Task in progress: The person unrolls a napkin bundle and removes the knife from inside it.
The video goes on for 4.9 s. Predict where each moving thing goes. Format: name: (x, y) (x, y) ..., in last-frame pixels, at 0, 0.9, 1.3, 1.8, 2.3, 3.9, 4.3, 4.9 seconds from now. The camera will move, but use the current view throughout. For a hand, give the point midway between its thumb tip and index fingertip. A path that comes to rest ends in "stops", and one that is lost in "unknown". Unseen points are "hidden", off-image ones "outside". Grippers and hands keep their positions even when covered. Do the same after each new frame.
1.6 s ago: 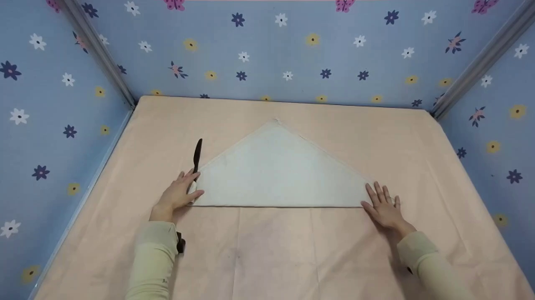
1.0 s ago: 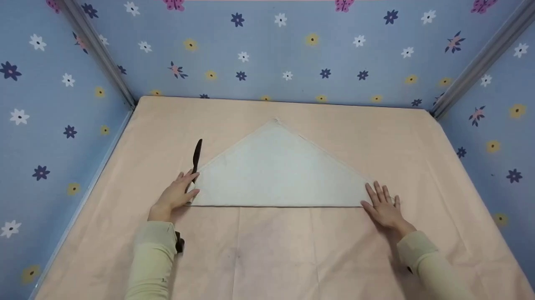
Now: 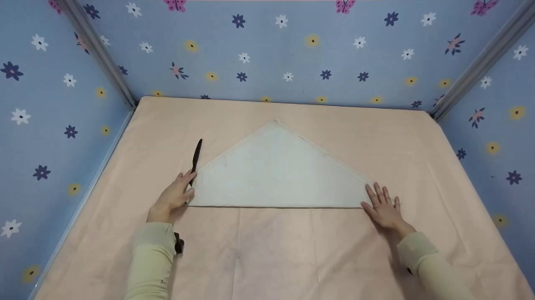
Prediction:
black plastic knife: (194, 167) (191, 168) (189, 167) (185, 169) stops
left hand: (189, 177) (186, 177) (183, 177) (177, 178) (176, 179) (181, 184) (179, 183) (175, 182)

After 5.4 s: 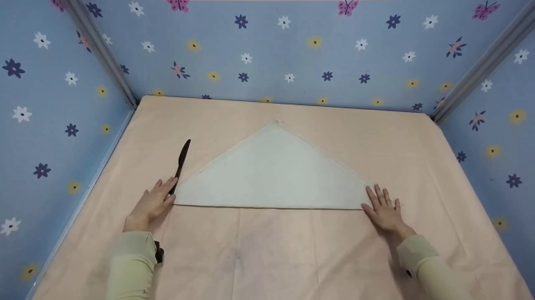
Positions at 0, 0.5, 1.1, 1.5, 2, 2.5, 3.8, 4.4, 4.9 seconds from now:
left hand: (170, 183) (170, 184) (156, 181) (147, 182) unknown

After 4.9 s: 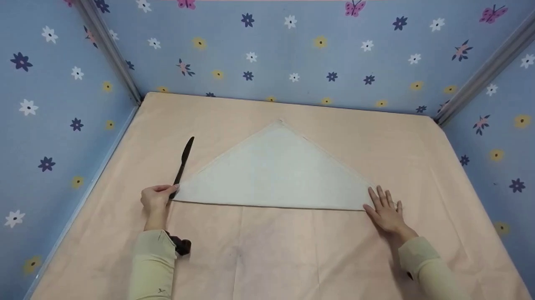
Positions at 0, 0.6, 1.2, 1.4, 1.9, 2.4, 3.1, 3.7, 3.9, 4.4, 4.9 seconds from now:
black plastic knife: (181, 167) (182, 168) (181, 167) (180, 167) (181, 167) (180, 166) (183, 160) (191, 150) (194, 146) (203, 142) (206, 139)
left hand: (170, 183) (170, 184) (169, 185) (168, 184) (169, 181) (170, 177) (173, 171) (182, 160) (184, 156) (194, 150) (199, 146)

